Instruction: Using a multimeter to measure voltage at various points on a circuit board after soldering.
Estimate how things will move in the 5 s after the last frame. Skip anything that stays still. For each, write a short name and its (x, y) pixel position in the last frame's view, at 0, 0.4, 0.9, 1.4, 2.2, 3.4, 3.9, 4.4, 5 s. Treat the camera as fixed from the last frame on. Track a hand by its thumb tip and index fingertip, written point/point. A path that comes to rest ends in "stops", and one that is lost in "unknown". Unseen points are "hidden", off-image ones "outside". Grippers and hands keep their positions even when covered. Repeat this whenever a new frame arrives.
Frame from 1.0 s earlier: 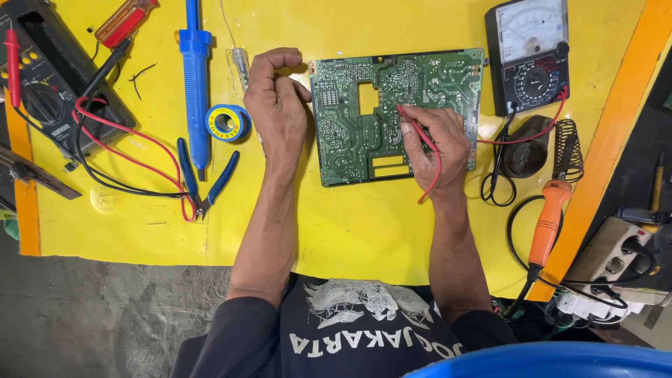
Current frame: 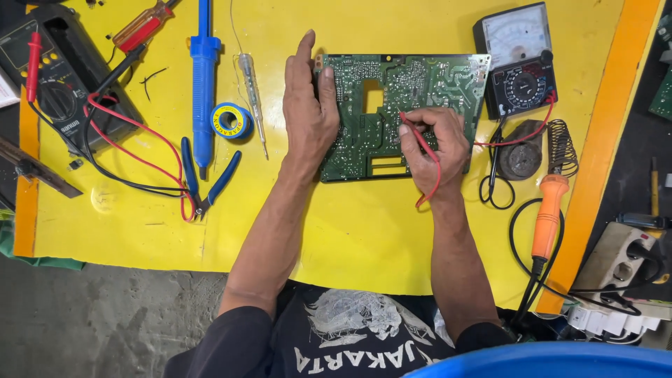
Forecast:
red multimeter probe with lead: (416, 131) (457, 129) (444, 133) (448, 133) (454, 126) (456, 125) (445, 129) stops
left hand: (326, 70)/(308, 35) (324, 67)/(318, 63) (329, 71)/(318, 47) (334, 69)/(328, 60) stops
right hand: (403, 127)/(409, 120) (447, 119)/(453, 116) (431, 125)/(433, 121) (433, 123)/(434, 121) (441, 116)/(443, 112) (442, 113)/(443, 110) (432, 118)/(431, 119) (437, 118)/(436, 118) (435, 124)/(433, 125)

